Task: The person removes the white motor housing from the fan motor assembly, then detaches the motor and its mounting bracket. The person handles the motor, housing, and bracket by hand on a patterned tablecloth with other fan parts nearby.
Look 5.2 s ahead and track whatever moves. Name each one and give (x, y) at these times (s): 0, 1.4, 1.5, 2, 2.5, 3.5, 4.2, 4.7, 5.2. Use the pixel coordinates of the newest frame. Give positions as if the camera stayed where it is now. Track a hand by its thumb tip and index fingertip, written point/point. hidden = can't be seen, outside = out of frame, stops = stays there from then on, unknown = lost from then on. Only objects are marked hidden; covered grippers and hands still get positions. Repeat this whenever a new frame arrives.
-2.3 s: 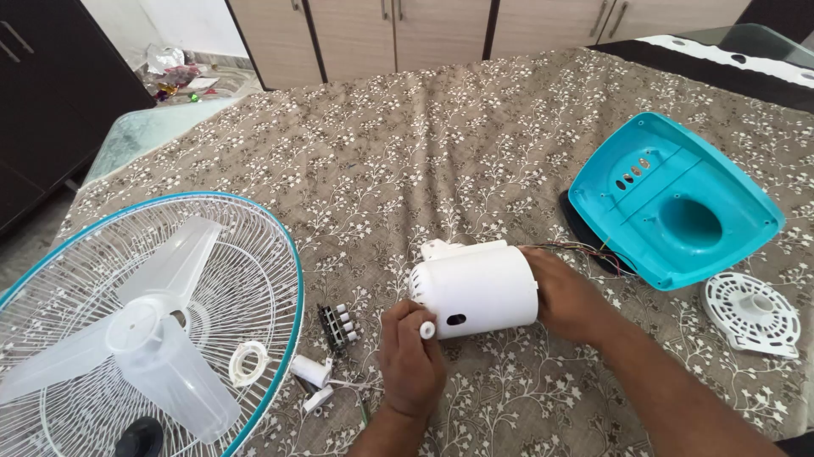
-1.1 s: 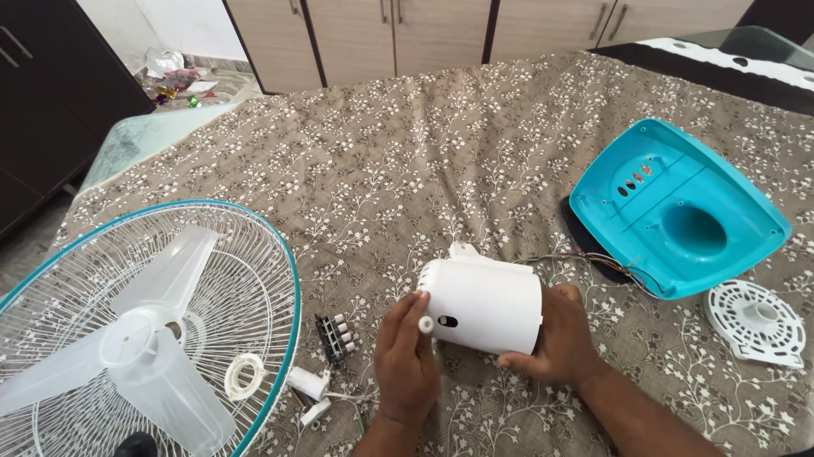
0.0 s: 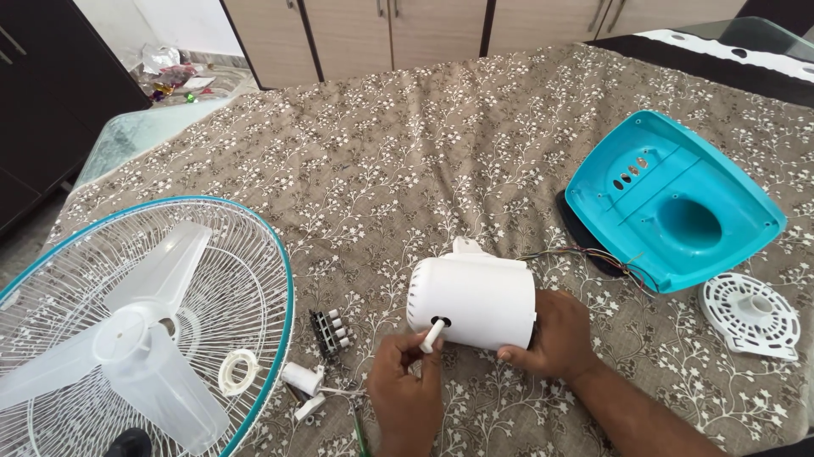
fan motor assembly with white housing: (476, 302) (479, 293) (478, 296) (456, 316) (453, 320) (454, 315) stops
small white oscillation knob: (432, 336) (439, 268) (440, 260) (409, 289) (397, 294) (405, 290) (416, 296) (427, 298) (423, 302)
left hand: (437, 342)/(424, 342) (443, 269)/(445, 248) (442, 262)/(448, 243) (409, 285)/(407, 279) (400, 297)/(393, 292) (405, 291)/(405, 294) (416, 306)/(413, 302) (426, 310)/(419, 299) (432, 309)/(419, 303)
right hand: (496, 351)/(512, 303) (514, 303)/(508, 318) (515, 306)/(496, 316) (482, 333)/(481, 338) (469, 356)/(478, 351) (521, 325)/(471, 345) (521, 328)/(499, 365) (544, 313)/(490, 355) (538, 315)/(485, 361)

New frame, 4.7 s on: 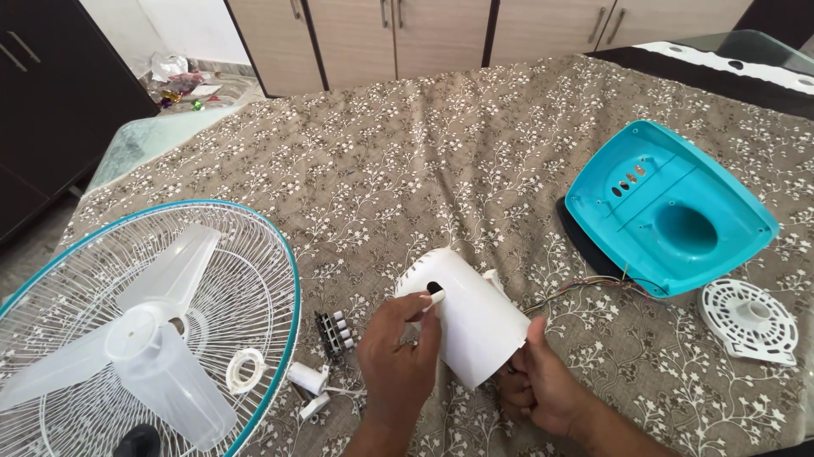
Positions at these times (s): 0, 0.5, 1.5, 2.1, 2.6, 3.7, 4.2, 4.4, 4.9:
fan motor assembly with white housing: (464, 316) (461, 318) (455, 319) (450, 319) (446, 321) (444, 325) (445, 323) (443, 322) (450, 320)
small white oscillation knob: (432, 300) (428, 304) (408, 307) (410, 303) (392, 303) (398, 313) (403, 313) (395, 313) (403, 310)
left hand: (431, 311)/(424, 301) (436, 311)/(424, 305) (418, 311)/(400, 280) (414, 313)/(408, 304) (405, 309)/(392, 300) (398, 314)/(401, 322) (407, 325)/(407, 308) (396, 322)/(390, 318) (424, 336)/(385, 299)
right hand: (547, 317)/(494, 359) (542, 318)/(488, 364) (516, 323)/(490, 366) (505, 328)/(494, 373) (507, 328)/(490, 374) (504, 333)/(489, 376) (506, 331)/(491, 375) (504, 330)/(489, 374) (517, 326)/(492, 371)

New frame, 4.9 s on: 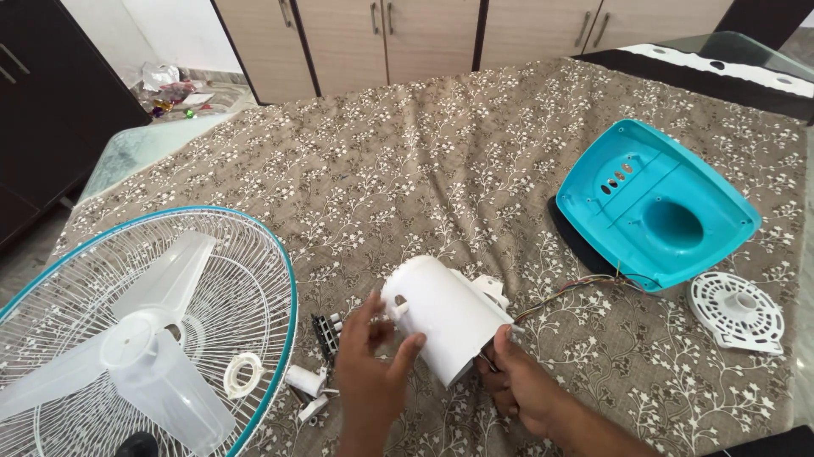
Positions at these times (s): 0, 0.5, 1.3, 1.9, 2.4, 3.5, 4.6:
fan motor assembly with white housing: (444, 319) (451, 292) (461, 288) (457, 292) (478, 292) (515, 330) (505, 321)
small white oscillation knob: (397, 310) (431, 269) (448, 268) (442, 272) (512, 285) (578, 333) (572, 322)
left hand: (418, 334)/(379, 300) (462, 365)/(482, 366) (483, 358)/(485, 347) (464, 345)/(476, 356) (484, 355)/(472, 331) (531, 416)/(523, 350) (520, 392)/(499, 333)
right hand: (509, 323)/(485, 369) (539, 317)/(488, 365) (535, 325)/(478, 362) (515, 343)/(461, 371) (597, 322)/(568, 302) (599, 246)/(545, 264) (594, 260)/(570, 273)

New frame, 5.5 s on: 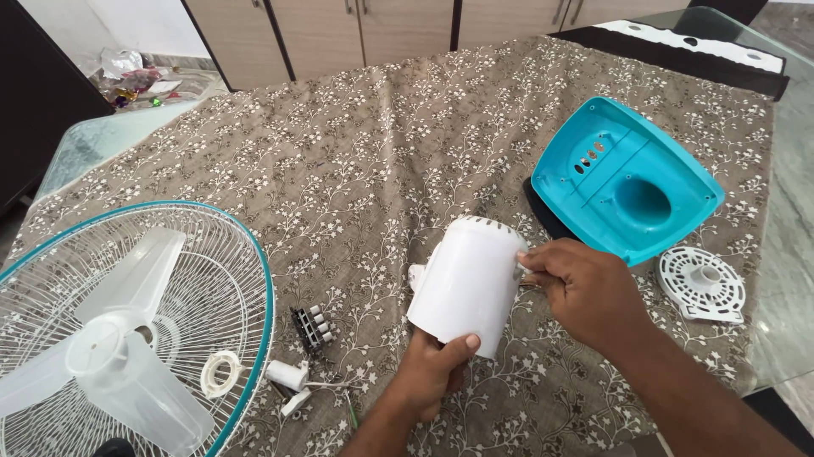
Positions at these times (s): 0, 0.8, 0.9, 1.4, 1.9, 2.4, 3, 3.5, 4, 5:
fan motor assembly with white housing: (467, 286) (479, 295) (478, 300) (481, 309) (479, 311) (474, 306) (473, 307) (492, 288) (496, 293) (485, 282)
small white oscillation knob: (523, 263) (499, 252) (498, 256) (513, 257) (509, 253) (502, 256) (503, 260) (511, 256) (531, 264) (540, 267)
left hand: (474, 335)/(457, 310) (439, 340)/(473, 336) (440, 350)/(474, 333) (447, 355)/(487, 330) (472, 342)/(486, 337) (467, 348)/(481, 334) (459, 351)/(478, 332) (468, 335)/(483, 350) (483, 345)/(480, 323) (515, 355)/(445, 295)
right hand: (532, 274)/(522, 258) (499, 311)/(499, 234) (499, 318)/(499, 239) (501, 319)/(512, 254) (516, 246)/(507, 228) (501, 253)/(479, 230) (503, 257)/(481, 226) (523, 259)/(533, 203) (534, 275)/(528, 253) (534, 275)/(543, 261)

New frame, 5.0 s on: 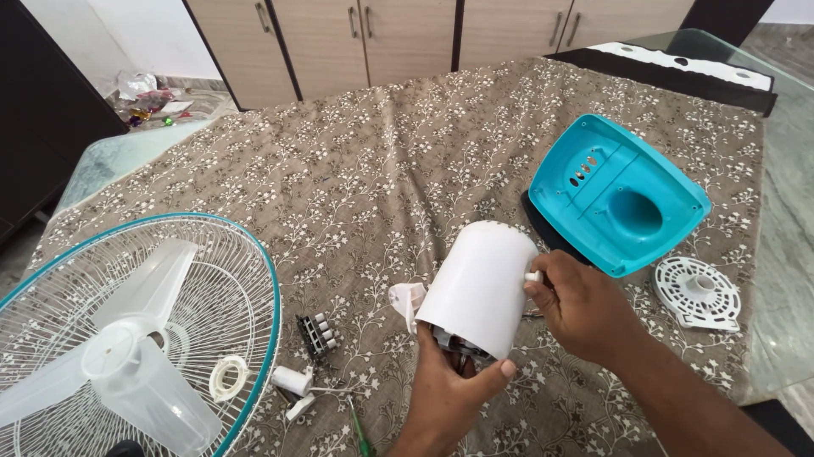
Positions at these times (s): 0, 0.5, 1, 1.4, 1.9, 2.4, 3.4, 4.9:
fan motor assembly with white housing: (480, 292) (477, 297) (478, 298) (468, 298) (474, 298) (432, 276) (392, 287) (383, 294)
small white oscillation knob: (533, 277) (530, 279) (528, 278) (521, 282) (506, 268) (396, 245) (344, 276) hidden
left hand: (508, 363)/(442, 305) (509, 366)/(443, 306) (516, 373)/(448, 306) (502, 367)/(434, 308) (485, 368)/(447, 317) (393, 325)/(427, 335) (358, 329)/(413, 320) (398, 373)/(419, 369)
right hand: (527, 284)/(536, 272) (531, 279)/(543, 284) (531, 269)/(537, 318) (517, 290)/(528, 276) (547, 282)/(541, 311) (479, 366)/(481, 295) (451, 340)/(450, 295) (459, 310)/(465, 296)

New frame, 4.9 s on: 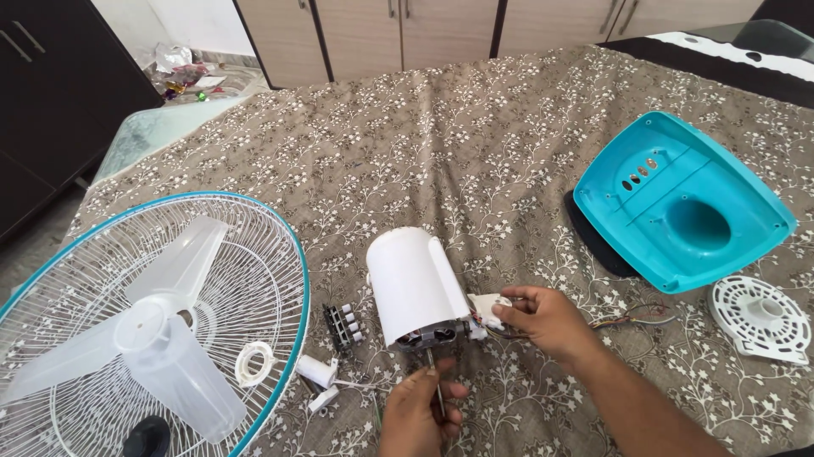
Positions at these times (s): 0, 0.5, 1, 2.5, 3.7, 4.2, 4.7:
fan motor assembly with white housing: (416, 288) (418, 289) (427, 287) (441, 292) (458, 292) stops
small white oscillation knob: hidden hidden (380, 273) (392, 285) (411, 275) stops
left hand: (429, 371)/(450, 368) (438, 372)/(454, 377) (442, 369)/(461, 382) (407, 325)/(408, 353) (402, 271)/(414, 278) (403, 282)/(405, 267) (402, 269)/(420, 292)
right hand: (495, 310)/(501, 296) (502, 313)/(503, 288) (506, 307)/(506, 302) (524, 296)/(527, 284) (531, 296)/(532, 280) (536, 293)/(536, 279) (536, 296)/(536, 273)

